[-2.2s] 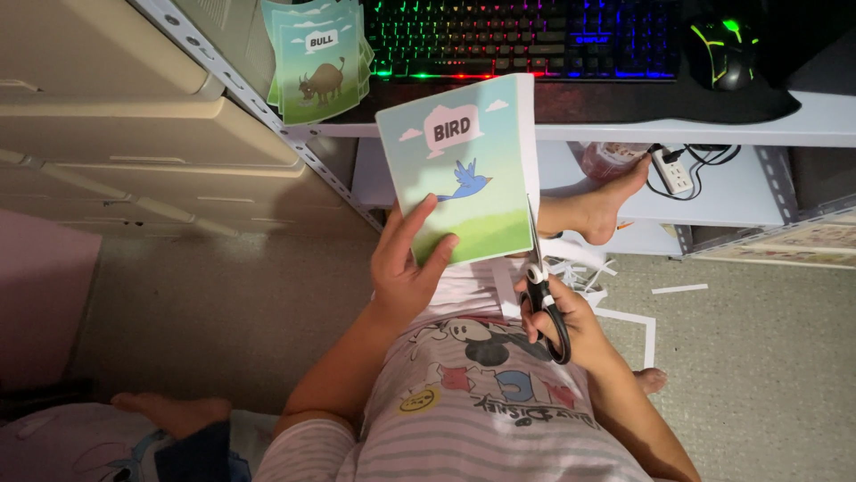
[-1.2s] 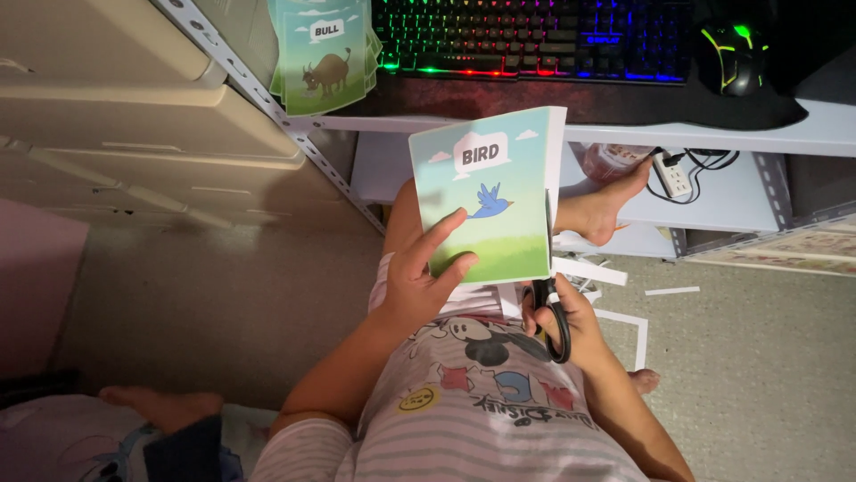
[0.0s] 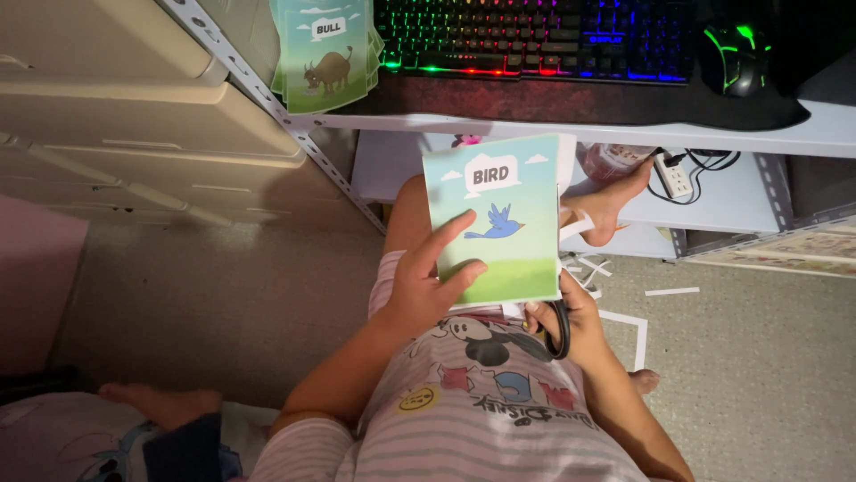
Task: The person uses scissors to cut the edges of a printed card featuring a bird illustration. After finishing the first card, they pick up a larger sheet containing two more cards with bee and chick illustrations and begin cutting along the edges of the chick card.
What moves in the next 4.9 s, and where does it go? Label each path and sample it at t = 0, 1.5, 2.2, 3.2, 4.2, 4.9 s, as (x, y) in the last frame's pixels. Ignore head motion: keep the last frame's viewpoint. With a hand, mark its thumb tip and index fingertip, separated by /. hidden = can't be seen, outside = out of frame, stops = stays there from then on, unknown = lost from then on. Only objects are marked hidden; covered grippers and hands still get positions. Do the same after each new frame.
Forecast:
bird flashcard: (496, 220) (508, 252) (510, 265) (509, 268) (507, 270) (449, 245)
black-handled scissors: (559, 303) (571, 276) (579, 259) (586, 260) (586, 262) (570, 269)
left hand: (481, 265)/(466, 214) (481, 291)/(480, 244) (483, 295)/(490, 251) (475, 296)/(488, 255) (470, 297)/(486, 256) (414, 272)/(434, 239)
right hand: (530, 303)/(529, 282) (537, 298)/(543, 256) (547, 291)/(554, 253) (563, 300)/(561, 263) (561, 301)/(554, 268) (558, 301)/(553, 276)

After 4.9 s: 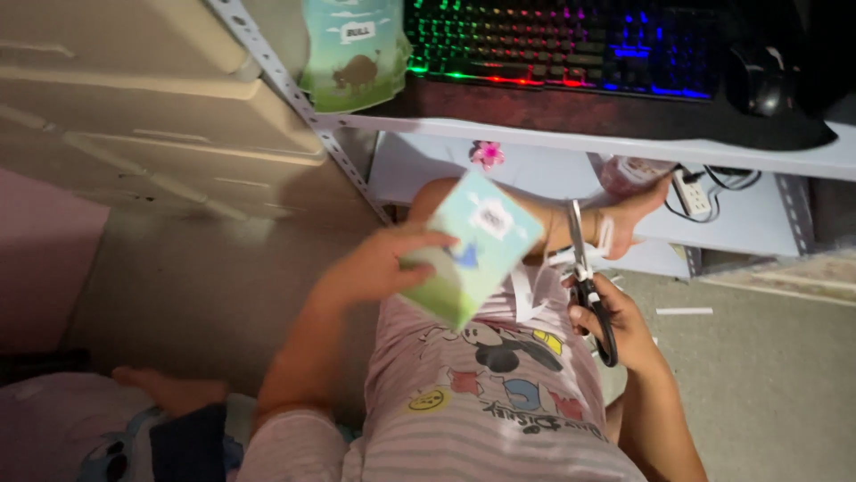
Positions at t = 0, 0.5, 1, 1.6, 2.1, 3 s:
bird flashcard: (465, 248) (345, 27) (335, 60) (350, 43) stops
black-handled scissors: (584, 278) (537, 279) (546, 265) (580, 260) (586, 254) (602, 238)
bee and chick printed sheet: hidden hidden hidden hidden outside (493, 225)
left hand: (430, 272)/(452, 241) (329, 46)/(325, 1) (390, 107)/(380, 54) (614, 223)/(603, 244) (418, 120)/(369, 155) (492, 245)/(477, 199)
right hand: (570, 310)/(567, 285) (522, 295)/(525, 278) (532, 275)/(557, 246) (578, 273)/(597, 254) unknown

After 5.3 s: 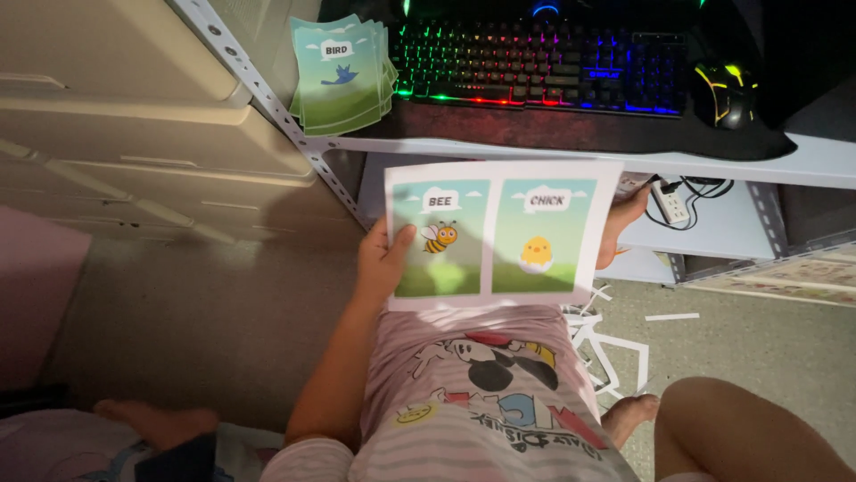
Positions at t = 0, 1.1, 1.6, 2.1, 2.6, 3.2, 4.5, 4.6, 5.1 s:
bee and chick printed sheet: (495, 233) (429, 226) (429, 226) (431, 229) (432, 231) (433, 234) (447, 253) (448, 254) (458, 262)
left hand: (414, 224)/(413, 224) (319, 248)/(320, 246) (314, 247)/(318, 245) (312, 252)/(316, 250) (307, 248)/(307, 246) (307, 246)/(307, 242) (331, 251)/(332, 253) (332, 252)/(333, 255) (343, 255)/(343, 257)
right hand: (845, 318)/(851, 233) (567, 368)/(540, 316) (573, 370)/(546, 326) (575, 372)/(546, 332) (575, 376)/(547, 337) (569, 375)/(547, 341) (559, 367)/(544, 343) (556, 364)/(543, 343) (550, 353)/(550, 355)

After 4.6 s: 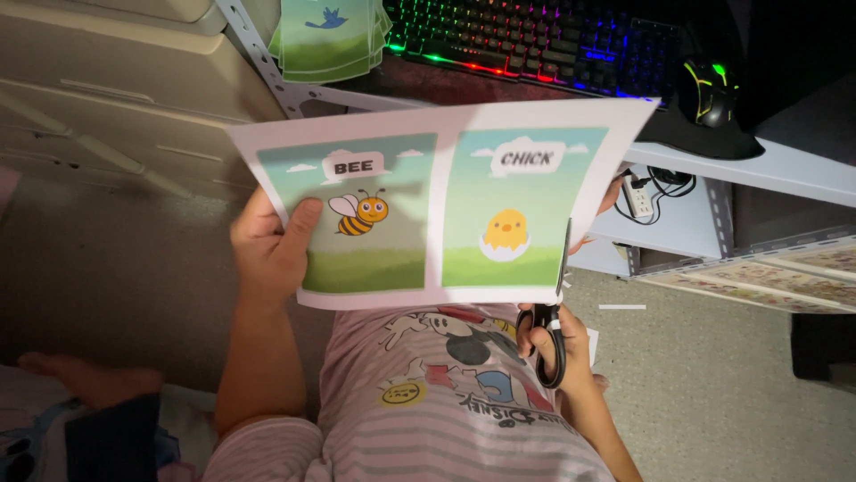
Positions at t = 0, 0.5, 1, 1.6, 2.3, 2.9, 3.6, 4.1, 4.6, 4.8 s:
black-handled scissors: (554, 307) (561, 306) (570, 298) (568, 299) (583, 293) (590, 285) (579, 281) (514, 255) (585, 273) (595, 295)
bee and chick printed sheet: (439, 208) (448, 218) (458, 222) (457, 219) (460, 233) (466, 244) (456, 237) (421, 274) (417, 249) (432, 302)
left hand: (316, 192)/(316, 196) (326, 197)/(326, 201) (348, 201)/(345, 205) (341, 200)/(341, 199) (350, 204)/(353, 193) (356, 216)/(359, 206) (355, 204)/(354, 192) (375, 280)/(373, 264) (376, 234)/(368, 233) (407, 277)/(413, 269)
right hand: (531, 330)/(519, 311) (527, 320)/(526, 322) (531, 318)/(533, 312) (530, 314)/(534, 311) (533, 329)/(545, 294) (539, 320)/(557, 294) (538, 296)/(545, 281) (496, 284)/(497, 271) (533, 279)/(567, 257) (538, 295)/(584, 273)

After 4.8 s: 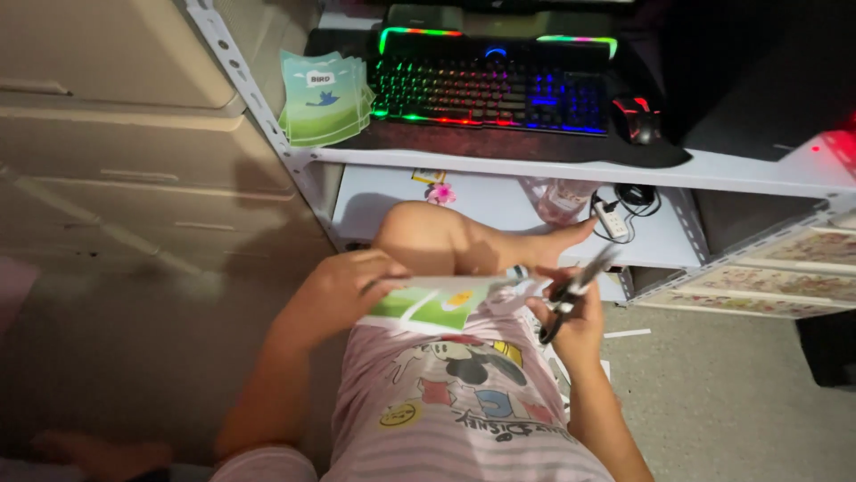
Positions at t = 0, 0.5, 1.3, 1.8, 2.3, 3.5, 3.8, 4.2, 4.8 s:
black-handled scissors: (572, 291) (603, 297) (609, 269) (586, 229) (524, 287) (540, 223) stops
bee and chick printed sheet: (425, 301) (465, 251) (484, 271) (475, 195) (425, 115) (423, 141) (424, 143) (426, 141) (435, 144)
left hand: (401, 280)/(407, 275) (380, 269)/(316, 205) (432, 262)/(374, 215) (437, 249)/(426, 208) (404, 180)/(390, 150) (416, 212)/(386, 186) (417, 216)/(386, 187) (419, 216)/(388, 188) (430, 224)/(398, 196)
right hand: (523, 298)/(559, 273) (554, 299)/(590, 282) (552, 283)/(582, 265) (538, 246)/(563, 228) (515, 313)/(505, 288) (537, 256)/(515, 220) (538, 255)/(514, 218) (535, 252)/(511, 224) (550, 255)/(510, 239)

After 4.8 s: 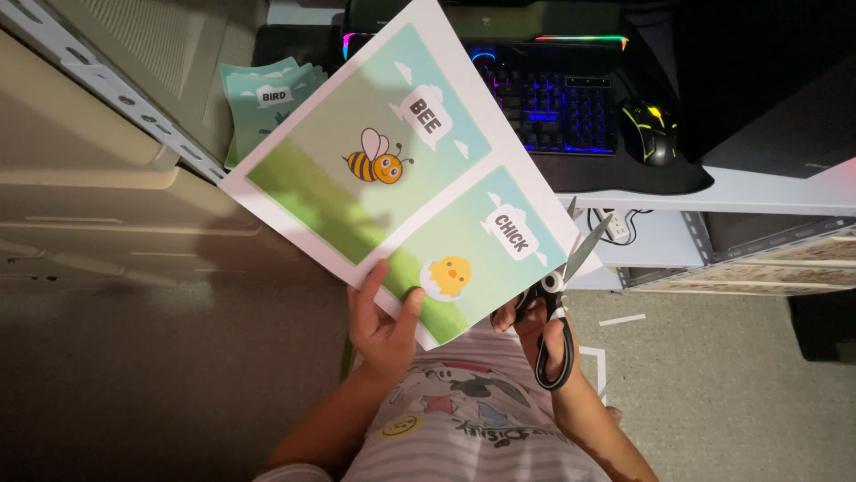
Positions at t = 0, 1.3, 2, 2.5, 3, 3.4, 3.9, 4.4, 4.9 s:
black-handled scissors: (554, 285) (547, 294) (540, 306) (538, 310) (534, 312) (533, 313) (532, 311) (530, 310) (541, 313)
bee and chick printed sheet: (421, 198) (419, 182) (423, 170) (428, 168) (428, 170) (429, 171) (426, 172) (425, 174) (445, 188)
left hand: (421, 294)/(381, 266) (417, 273)/(371, 231) (405, 261)/(375, 219) (399, 256)/(371, 210) (394, 255)/(370, 208) (397, 257)/(371, 210) (397, 258)/(371, 209) (396, 261)/(369, 214) (405, 276)/(383, 231)
right hand: (561, 326)/(514, 303) (559, 331)/(516, 293) (554, 348)/(511, 310) (549, 354)/(508, 314) (544, 353)/(510, 320) (543, 350)/(511, 324) (536, 351)/(511, 327) (527, 349)/(512, 327) (538, 347)/(513, 321)

